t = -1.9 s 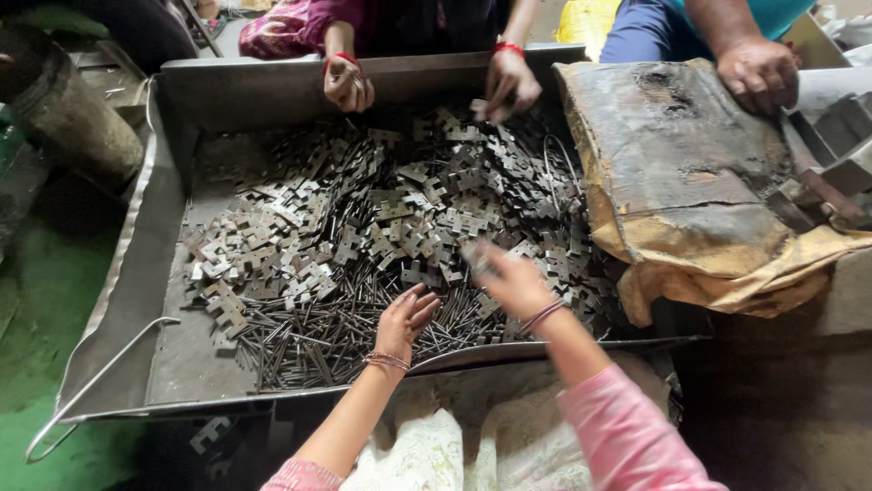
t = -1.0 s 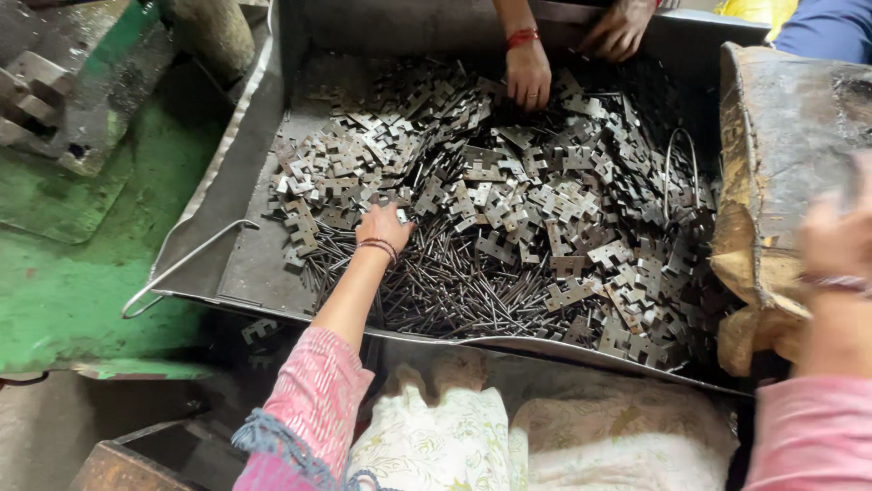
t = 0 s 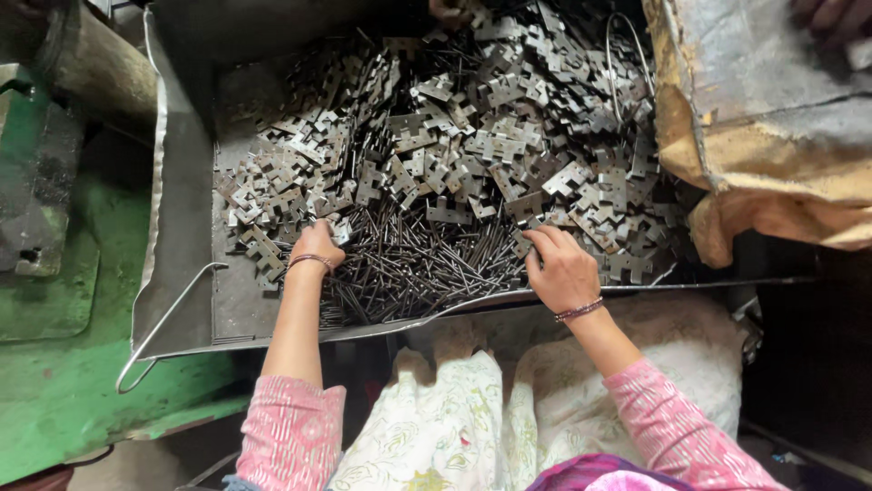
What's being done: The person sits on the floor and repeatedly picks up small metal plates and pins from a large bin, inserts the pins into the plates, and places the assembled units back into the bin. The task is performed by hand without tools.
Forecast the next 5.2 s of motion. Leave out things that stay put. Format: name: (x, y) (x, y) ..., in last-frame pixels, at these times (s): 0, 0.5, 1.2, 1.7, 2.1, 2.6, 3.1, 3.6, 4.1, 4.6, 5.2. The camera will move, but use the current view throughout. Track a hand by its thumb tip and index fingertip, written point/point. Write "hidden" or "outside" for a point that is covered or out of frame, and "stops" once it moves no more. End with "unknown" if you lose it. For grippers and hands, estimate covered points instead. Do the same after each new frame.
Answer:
steel hinge pin: hidden hidden hidden hidden hidden hidden hidden (486, 259) (474, 247) stops
left hand: (337, 250)/(325, 228) (342, 246)/(351, 219) (417, 291)/(419, 286) (399, 292)/(407, 290) (408, 249)/(410, 244) (442, 261)/(451, 255) (457, 261)/(467, 252) (469, 252)/(465, 236) (468, 248)/(461, 236) (458, 245)/(460, 234) (456, 249)/(453, 233)
right hand: (532, 250)/(527, 233) (529, 251)/(525, 232) (531, 252)/(527, 234) (529, 253)/(526, 235) (529, 252)/(525, 237) (529, 252)/(525, 240) (533, 253)/(530, 239) (495, 263)/(495, 252) (479, 262)/(483, 251) (478, 258)/(482, 248) (526, 230)/(539, 216)

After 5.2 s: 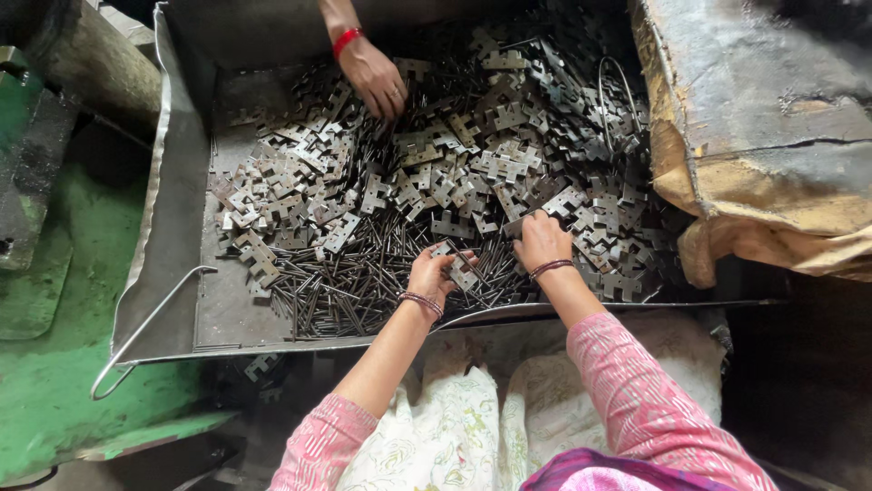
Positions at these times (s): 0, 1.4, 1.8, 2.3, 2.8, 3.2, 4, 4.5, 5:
notched metal hinge plate: (455, 266) (447, 254) (511, 227) (598, 188) (707, 139) (816, 91) hidden hidden hidden
notched metal hinge plate: (518, 226) (457, 260) hidden hidden hidden hidden hidden hidden hidden
left hand: (449, 258)/(447, 243) (449, 251)/(457, 245) (457, 241)/(477, 243) (457, 246)/(475, 252) (423, 242)/(426, 239) (345, 236)/(344, 231) (468, 269)/(475, 261) (464, 278)/(479, 266) (469, 276)/(472, 273)
right hand: (516, 243)/(529, 230) (459, 279)/(457, 241) (520, 243)/(515, 218) unknown

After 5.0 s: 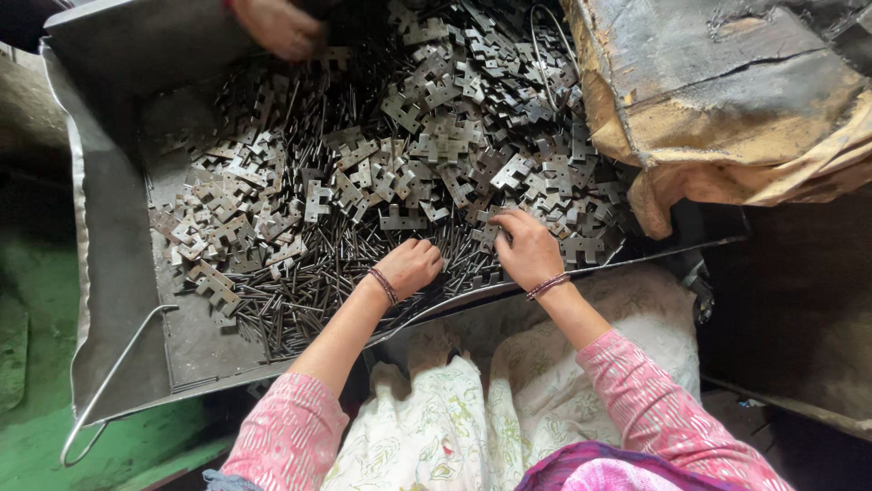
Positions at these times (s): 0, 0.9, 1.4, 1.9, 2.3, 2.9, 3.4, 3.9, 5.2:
notched metal hinge plate: (443, 263) (396, 252) (399, 258) (400, 261) (403, 263) hidden hidden (426, 271) (415, 262)
left hand: (428, 268)/(431, 264) (421, 251)/(413, 244) (420, 258)/(407, 227) (417, 253)/(401, 226) (409, 247)/(407, 231) (429, 259)/(430, 258) (429, 242)/(436, 232) (432, 254)/(428, 239) (415, 240)/(422, 233)
right hand: (501, 233)/(494, 221) (484, 226)/(495, 206) (484, 238)/(479, 232) (463, 233)/(459, 214) (437, 235)/(442, 226) (494, 236)/(496, 216) (500, 239)/(503, 222) (462, 249)/(453, 228) (431, 280)/(434, 243)

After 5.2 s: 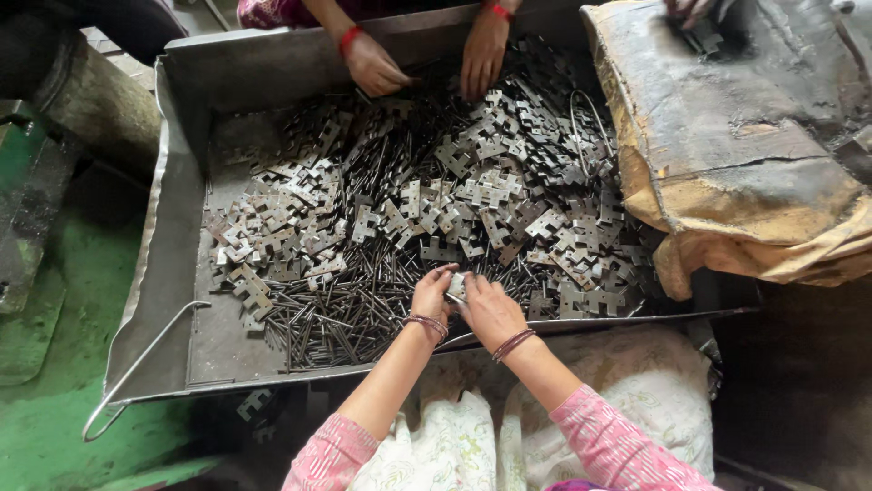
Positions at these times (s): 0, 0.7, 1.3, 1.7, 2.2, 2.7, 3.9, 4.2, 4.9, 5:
notched metal hinge plate: (456, 286) (537, 193) (724, 106) (737, 113) hidden hidden hidden hidden hidden hidden
notched metal hinge plate: hidden hidden hidden hidden (444, 274) (444, 274) (444, 274) (447, 266) (421, 271) (422, 271)
left hand: (447, 271)/(455, 266) (431, 256)/(453, 254) (347, 237)/(353, 222) (369, 229)/(363, 208) (354, 269)/(364, 251) (324, 292)/(322, 275) (432, 306)/(433, 303) (445, 277)/(447, 268) (429, 273)/(428, 265) (430, 272)/(428, 263)
right hand: (464, 307)/(471, 273) (558, 214)/(559, 196) (697, 121)/(699, 110) (539, 262)/(532, 241) (517, 286)/(513, 273) (516, 287)/(512, 276) (519, 288)/(516, 276) (516, 288)/(514, 277) (462, 275)/(460, 273) (463, 276)/(467, 268)

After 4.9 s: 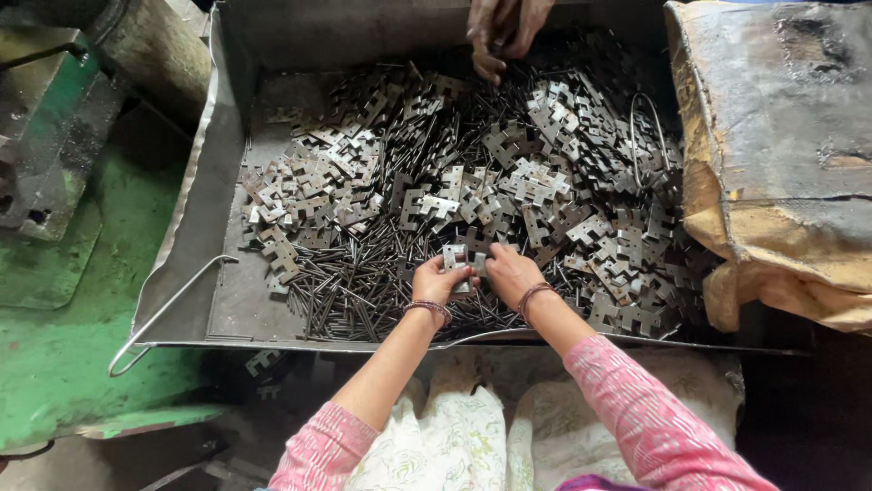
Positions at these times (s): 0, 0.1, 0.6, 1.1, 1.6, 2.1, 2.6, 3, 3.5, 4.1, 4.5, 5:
notched metal hinge plate: (456, 263) (458, 263) (463, 261) (474, 261) (518, 244) (663, 205) (865, 151) hidden hidden hidden hidden hidden
notched metal hinge plate: hidden hidden hidden hidden hidden (428, 275) (460, 279) (466, 276) (461, 275) (478, 277) (473, 273) (471, 271)
steel hinge pin: hidden hidden hidden hidden hidden hidden hidden hidden hidden (520, 257) (486, 271) (477, 264)
left hand: (465, 266)/(465, 258) (466, 266)/(465, 256) (450, 252)/(466, 261) (467, 260)/(477, 257) (463, 261)/(467, 253) (417, 277)/(396, 259) (453, 272)/(449, 261) (466, 275)/(457, 251) (458, 269)/(452, 257) (464, 271)/(464, 257) stops
right hand: (498, 274)/(497, 272) (500, 276)/(505, 268) (464, 276)/(480, 272) (473, 281)/(488, 256) (525, 262)/(530, 237) (799, 161)/(793, 141) (534, 283)/(518, 270) (510, 290)/(506, 288) (505, 286)/(499, 282) (515, 261)/(523, 258) (503, 283)/(513, 281) (496, 254)/(515, 248)

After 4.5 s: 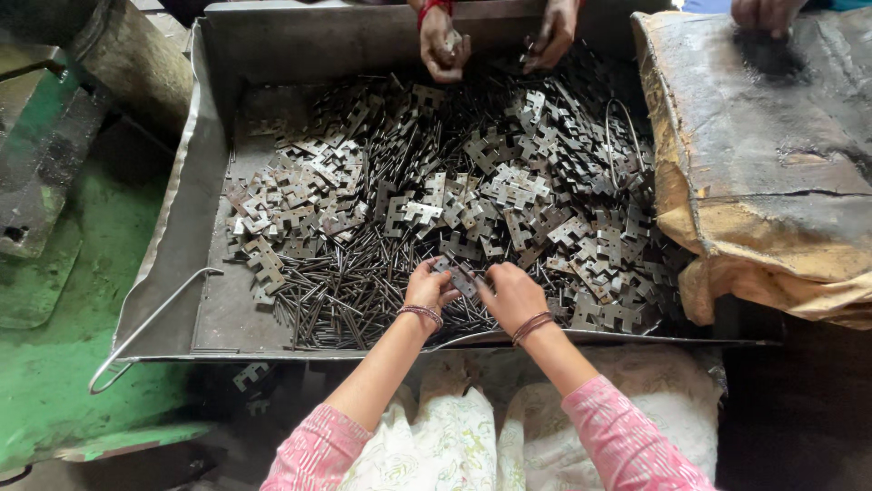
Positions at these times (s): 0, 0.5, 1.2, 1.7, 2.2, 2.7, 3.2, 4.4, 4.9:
notched metal hinge plate: (456, 276) (454, 274) (447, 271) (446, 272) (449, 271) (457, 278) (460, 279) (455, 269) (565, 210)
steel hinge pin: (469, 271) (460, 267) (453, 262) (453, 262) (456, 261) hidden hidden hidden hidden
notched metal hinge plate: hidden hidden hidden hidden hidden (556, 239) (542, 246) (464, 280) hidden
left hand: (446, 271)/(444, 258) (444, 269)/(442, 256) (440, 270)/(436, 254) (436, 268)/(437, 253) (438, 268)/(440, 252) (444, 271)/(445, 254) (447, 270)/(453, 259) (452, 269)/(461, 265) (479, 235)/(483, 219)
right hand: (485, 282)/(495, 280) (477, 255)/(496, 249) (516, 257)/(513, 258) (493, 272)/(491, 256) (587, 266)/(590, 254) (561, 246)/(567, 239) (548, 256)/(547, 239) (464, 302)/(461, 267) (571, 221)/(566, 197)

